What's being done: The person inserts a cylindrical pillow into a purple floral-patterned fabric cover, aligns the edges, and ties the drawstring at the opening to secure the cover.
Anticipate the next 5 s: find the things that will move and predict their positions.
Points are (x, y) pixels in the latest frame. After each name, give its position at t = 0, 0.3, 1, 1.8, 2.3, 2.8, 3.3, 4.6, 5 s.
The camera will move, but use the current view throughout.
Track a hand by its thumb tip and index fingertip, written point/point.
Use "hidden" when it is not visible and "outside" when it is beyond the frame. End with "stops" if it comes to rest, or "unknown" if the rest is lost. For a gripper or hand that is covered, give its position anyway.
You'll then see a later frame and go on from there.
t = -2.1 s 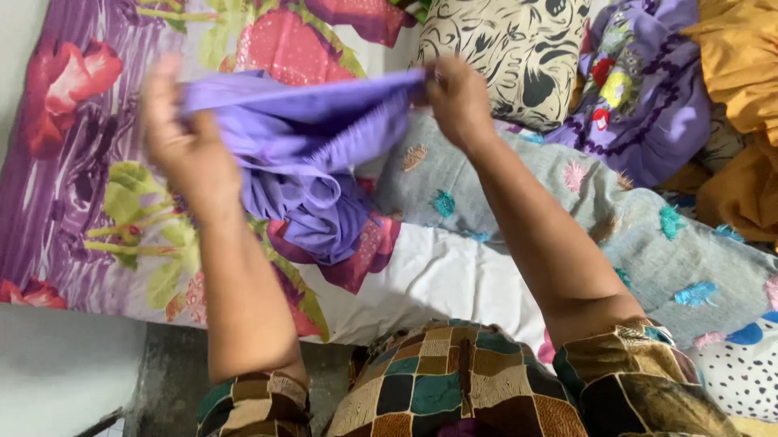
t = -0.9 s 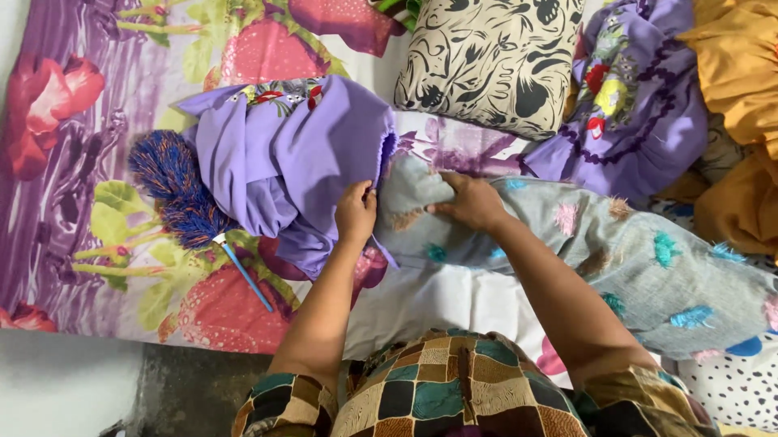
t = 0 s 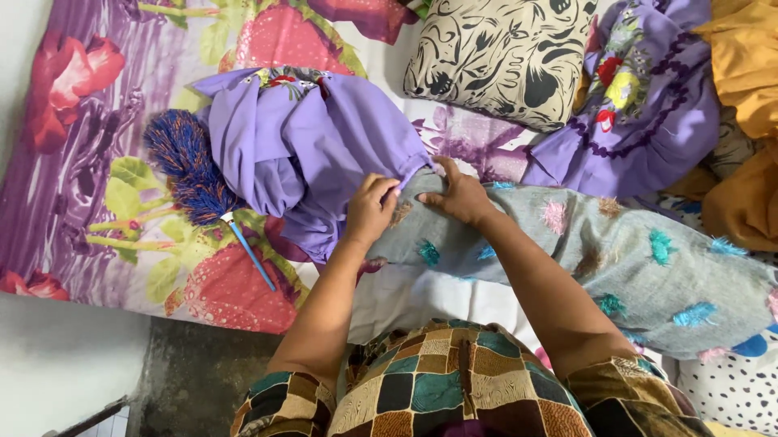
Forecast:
purple embroidered bolster cover: (310, 152) (311, 147) (317, 154) (313, 164) (309, 159) (314, 154) (317, 163) (305, 167) (319, 163)
grey tufted bolster pillow: (583, 255) (588, 247) (588, 252) (581, 260) (589, 246) (590, 245) (576, 242) (535, 251) (540, 246)
left hand: (395, 190)/(398, 181) (366, 207)/(366, 190) (382, 230)/(370, 224) (421, 231)/(421, 231) (407, 155)/(399, 142) (441, 170)/(438, 148) (400, 256)/(382, 243) (428, 175)/(426, 172) (428, 227)/(418, 213)
right hand: (420, 201)/(432, 160) (436, 183)/(431, 161) (429, 217)/(427, 185) (420, 233)/(420, 236) (432, 192)/(442, 153) (438, 200)/(438, 171) (445, 229)/(431, 211) (428, 217)/(438, 208) (456, 181)/(449, 168)

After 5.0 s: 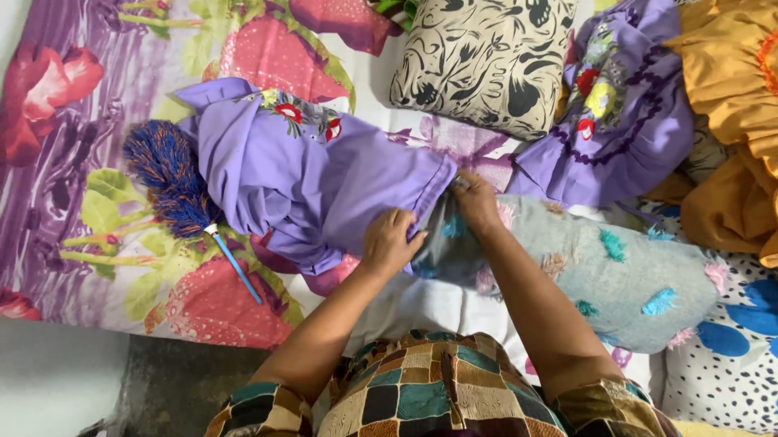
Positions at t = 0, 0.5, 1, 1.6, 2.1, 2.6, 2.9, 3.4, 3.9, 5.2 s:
grey tufted bolster pillow: (535, 252) (526, 242) (525, 241) (521, 243) (521, 245) (524, 238) (522, 241) (518, 248) (503, 235) (488, 239)
left hand: (422, 236)/(412, 222) (409, 251)/(400, 249) (407, 254)/(402, 255) (402, 198)/(406, 186) (388, 212)/(379, 170) (388, 216)/(376, 176) (389, 215)/(372, 177) (424, 238)/(425, 226) (439, 255)/(439, 237) (448, 185)/(442, 177)
right hand: (448, 189)/(440, 177) (439, 267)/(437, 224) (446, 237)/(435, 229) (464, 187)/(457, 179) (420, 190)/(414, 180) (425, 180)/(420, 176) (453, 183)/(454, 180) (456, 226)/(460, 210) (458, 202)/(456, 172) (450, 193)/(461, 164)

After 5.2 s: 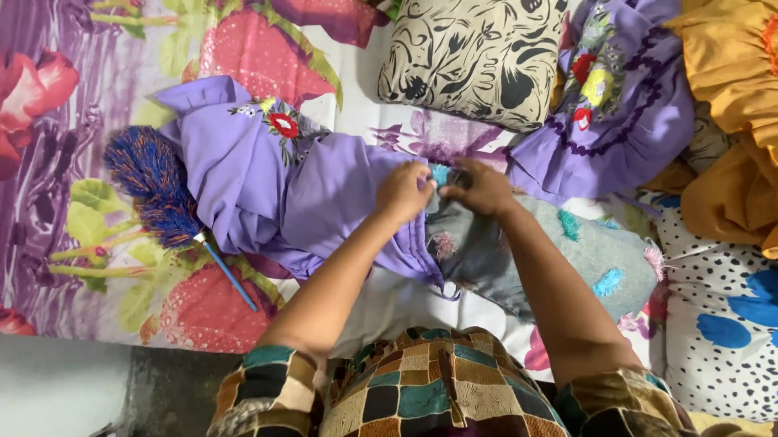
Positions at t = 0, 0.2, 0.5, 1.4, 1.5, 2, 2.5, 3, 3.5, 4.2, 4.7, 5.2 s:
purple embroidered bolster cover: (298, 188) (299, 185) (301, 188) (314, 186) (317, 185) (304, 197) (307, 200) (317, 183) (307, 191) (315, 198) (320, 189) (312, 198)
grey tufted bolster pillow: (480, 240) (476, 241) (468, 242) (470, 240) (473, 242) (464, 243) (462, 241) (479, 224) (452, 244) (462, 249) (467, 216) (465, 219)
left hand: (437, 188)/(431, 179) (432, 174)/(417, 161) (458, 189)/(457, 196) (483, 265)/(482, 265) (458, 228)/(457, 231) (378, 230)/(361, 212) (373, 226)/(356, 196) (289, 184)/(279, 172) (298, 209)/(270, 202) (292, 224)/(278, 217) (326, 202)/(282, 179) (317, 232)/(324, 231)
right hand: (440, 195)/(451, 164) (431, 201)/(439, 184) (431, 217)/(433, 208) (442, 237)/(440, 223) (456, 238)/(450, 219) (410, 191)/(420, 190) (458, 200)/(454, 199) (476, 181)/(474, 175) (441, 200)/(438, 186) (486, 218)/(487, 215) (392, 198)/(388, 184) (426, 220)/(418, 224)

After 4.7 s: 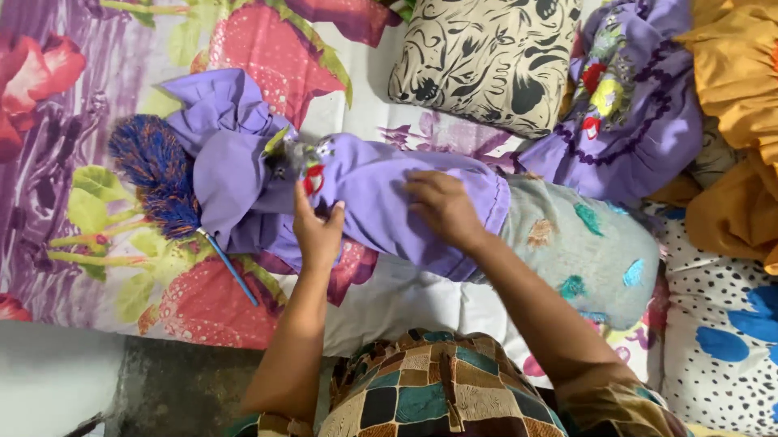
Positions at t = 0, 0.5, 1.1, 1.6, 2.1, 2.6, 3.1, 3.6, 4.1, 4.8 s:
purple embroidered bolster cover: (334, 192) (323, 200) (321, 202) (322, 198) (320, 205) (327, 209) (328, 202) (332, 188) stops
left hand: (338, 204)/(296, 180) (325, 234)/(332, 233) (284, 224)/(297, 222) (319, 199)/(286, 192) (363, 231)/(308, 230) (381, 238)/(348, 234) (366, 217)/(335, 218) (360, 214)/(347, 207) (411, 266)/(411, 263) (364, 180)/(362, 163)
right hand: (406, 203)/(403, 189) (440, 227)/(431, 231) (385, 165)/(379, 164) (388, 179)/(381, 176) (401, 215)/(406, 214) (376, 169)/(366, 165) (403, 188)/(399, 185) (400, 218)/(389, 165) (419, 227)/(395, 171) (499, 201)/(498, 197)

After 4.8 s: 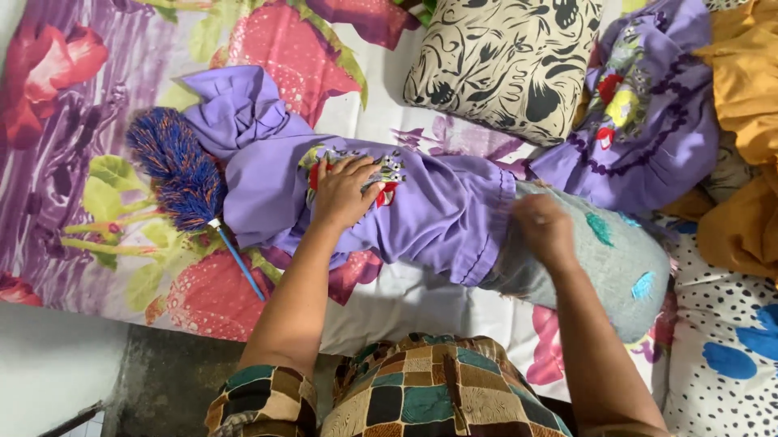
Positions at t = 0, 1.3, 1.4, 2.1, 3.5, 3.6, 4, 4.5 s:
purple embroidered bolster cover: (346, 197) (359, 199) (360, 199) (371, 216) (377, 227) (373, 221) (371, 219) (374, 229)
grey tufted bolster pillow: (496, 231) (499, 225) (501, 226) (514, 246) (512, 257) stops
left hand: (380, 184)/(379, 168) (416, 228)/(403, 197) (420, 253)/(409, 196) (415, 241)/(399, 194) (356, 256)/(344, 260) (355, 245)/(347, 249) (388, 274)/(386, 273) (356, 257)/(356, 262)
right hand: (513, 210)/(513, 207) (489, 239)/(495, 237) (498, 237)/(502, 236) (556, 233)/(562, 227) (421, 210)/(425, 196) (405, 231)/(406, 194) (414, 239)/(401, 203) (400, 203)/(397, 195)

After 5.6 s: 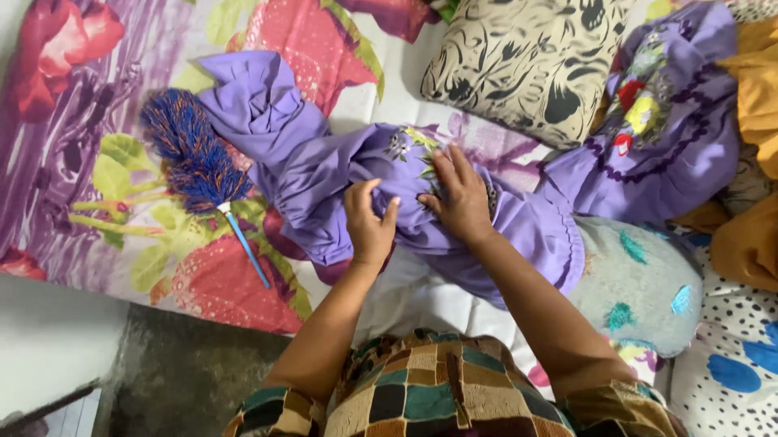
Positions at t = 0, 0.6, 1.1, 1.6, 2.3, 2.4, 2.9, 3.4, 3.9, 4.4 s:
purple embroidered bolster cover: (389, 194) (392, 205) (394, 206) (390, 217) (400, 193) (402, 191) (400, 191) (405, 161) (414, 170) (383, 212)
grey tufted bolster pillow: (529, 249) (527, 254) (528, 255) (529, 257) (536, 237) (539, 236) (537, 236) (565, 207) (566, 210) (528, 257)
left hand: (400, 199)/(380, 180) (408, 264)/(405, 263) (429, 250)/(437, 241) (392, 261)/(395, 223) (416, 163)/(418, 141) (415, 159)/(418, 141) (411, 155)/(405, 146) (390, 135)/(395, 113) (365, 139)/(365, 109) (435, 230)/(448, 191)
right hand: (419, 197)/(435, 152) (428, 233)/(421, 223) (477, 238)/(467, 236) (448, 202)/(447, 194) (475, 266)/(470, 255) (487, 262)/(481, 254) (510, 262)/(510, 247) (492, 199)/(485, 187) (543, 266)/(541, 265) (554, 235)/(557, 230)

